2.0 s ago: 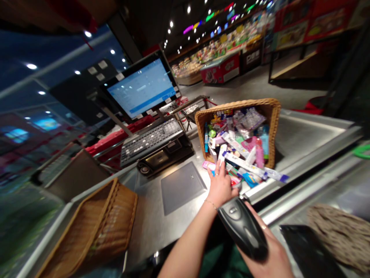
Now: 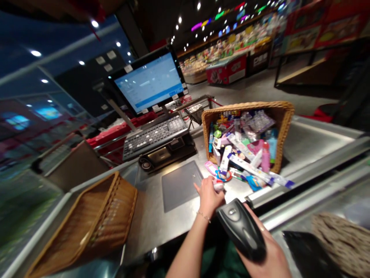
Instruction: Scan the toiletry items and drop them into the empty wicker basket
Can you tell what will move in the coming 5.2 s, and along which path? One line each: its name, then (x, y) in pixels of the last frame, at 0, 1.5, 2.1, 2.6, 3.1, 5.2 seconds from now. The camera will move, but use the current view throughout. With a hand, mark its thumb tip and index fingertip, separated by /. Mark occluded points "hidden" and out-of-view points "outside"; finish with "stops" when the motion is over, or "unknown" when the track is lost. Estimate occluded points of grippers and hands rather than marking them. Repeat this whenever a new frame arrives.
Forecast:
black handheld barcode scanner: (241, 229) (215, 234) (204, 237) (201, 238) (196, 238) (195, 238)
white and pink candy egg: (219, 185) (188, 180) (176, 183) (169, 186) (163, 187) (153, 189)
left hand: (220, 191)/(217, 183) (192, 183)/(186, 180) (180, 187)/(175, 183) (173, 189)/(168, 186) (167, 189)/(162, 187) (157, 191)/(152, 189)
right hand: (240, 233)/(240, 209) (222, 240)/(214, 209) (214, 247)/(202, 214) (210, 246)/(199, 216) (206, 246)/(195, 214) (199, 235)/(192, 217)

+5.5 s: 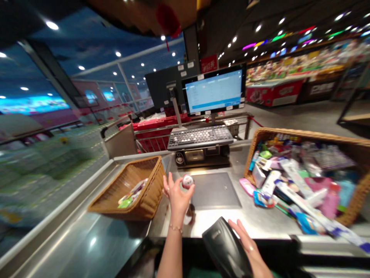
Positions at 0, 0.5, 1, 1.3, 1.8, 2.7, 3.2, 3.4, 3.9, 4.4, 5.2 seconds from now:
black handheld barcode scanner: (226, 246) (221, 245) (217, 245) (214, 245) (207, 246) (202, 241) (201, 239) (200, 240) (198, 240) (197, 239) (191, 241)
white and pink candy egg: (187, 182) (182, 181) (179, 182) (176, 182) (171, 183) (164, 183) (162, 183) (161, 183) (159, 184) (155, 185) (150, 187)
left hand: (190, 186)/(185, 181) (185, 184)/(180, 180) (182, 185)/(176, 180) (179, 185)/(173, 180) (173, 185)/(168, 181) (167, 186)/(161, 181) (164, 186)/(158, 181) (163, 186)/(157, 181) (161, 186)/(154, 183) (157, 188)/(151, 184) (153, 189)/(146, 185)
right hand: (233, 233)/(224, 220) (227, 233)/(219, 220) (222, 234)/(216, 219) (221, 231)/(214, 219) (216, 233)/(210, 217) (208, 228)/(202, 217) (206, 228)/(200, 216) (203, 227)/(199, 216) (202, 228)/(197, 217) (199, 230)/(195, 218) (198, 231)/(192, 215)

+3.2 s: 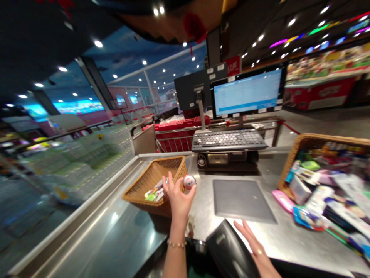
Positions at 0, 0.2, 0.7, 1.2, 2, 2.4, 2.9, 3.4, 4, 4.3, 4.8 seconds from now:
black handheld barcode scanner: (231, 249) (230, 248) (227, 248) (225, 247) (220, 247) (218, 247) (218, 248) (216, 247) (213, 248) stops
white and pink candy egg: (189, 182) (188, 182) (186, 183) (182, 183) (177, 184) (175, 185) (171, 186) (168, 187) (165, 187) stops
left hand: (191, 185)/(185, 180) (190, 185)/(184, 180) (188, 185)/(181, 181) (184, 186)/(178, 182) (180, 187)/(174, 182) (178, 187)/(171, 182) (174, 188)/(167, 182) (171, 189)/(165, 184) (168, 190)/(162, 187) (167, 190)/(160, 186) (166, 190)/(158, 186)
right hand: (237, 238)/(228, 223) (234, 236)/(226, 223) (233, 236)/(225, 223) (228, 238)/(222, 224) (228, 239)/(221, 220) (226, 238)/(218, 221) (222, 238)/(215, 224) (220, 238)/(213, 223) (218, 239)/(212, 223) stops

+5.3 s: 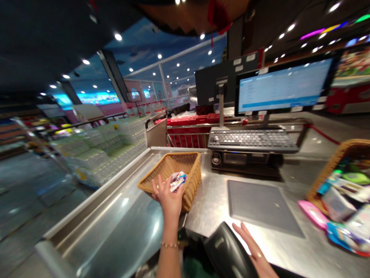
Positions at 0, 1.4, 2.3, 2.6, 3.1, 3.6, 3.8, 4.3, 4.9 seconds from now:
black handheld barcode scanner: (230, 250) hidden (245, 251) (246, 255) (249, 257) (252, 255) (254, 255) (260, 256) (272, 259)
left hand: (179, 183)/(172, 177) (187, 185)/(182, 176) (195, 185)/(190, 177) (199, 185)/(195, 177) (205, 185)/(200, 177) (210, 186)/(205, 178) (212, 186)/(207, 178) (218, 187)/(213, 178) (226, 190)/(221, 180)

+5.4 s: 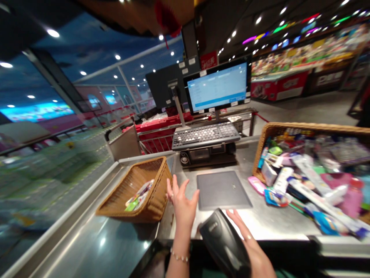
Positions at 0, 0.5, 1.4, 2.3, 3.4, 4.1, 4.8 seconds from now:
black handheld barcode scanner: (224, 242) (229, 242) (241, 236) (260, 239) (285, 245) (308, 247) (312, 248)
left hand: (194, 190)/(189, 181) (198, 190)/(193, 180) (211, 187)/(206, 178) (228, 188)/(224, 179) (255, 196)/(251, 186) (273, 202)/(269, 191) (277, 209)/(274, 196)
right hand: (220, 257)/(220, 225) (226, 257)/(225, 226) (254, 228)/(240, 211) (273, 228)/(259, 211) (285, 256)/(277, 228) (309, 254)/(302, 229) (312, 253)/(304, 233)

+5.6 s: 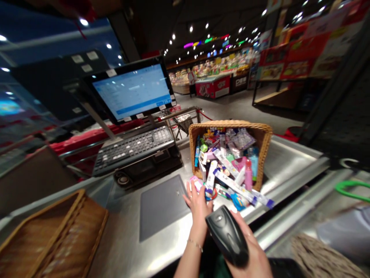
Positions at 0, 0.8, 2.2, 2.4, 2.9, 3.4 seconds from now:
black handheld barcode scanner: (227, 235) (231, 236) (225, 240) (223, 242) (212, 247) (208, 249)
white and orange candy egg: (213, 195) (216, 198) (217, 201) (206, 199) (186, 197) (174, 209)
left hand: (208, 202)/(205, 187) (213, 200)/(206, 189) (214, 204)/(210, 197) (209, 207)/(202, 193) (188, 206)/(184, 192) (175, 211)/(173, 212)
right hand: (226, 240)/(224, 222) (231, 241)/(228, 222) (225, 245)/(221, 225) (225, 248)/(220, 227) (214, 255)/(207, 234) (211, 259)/(203, 238)

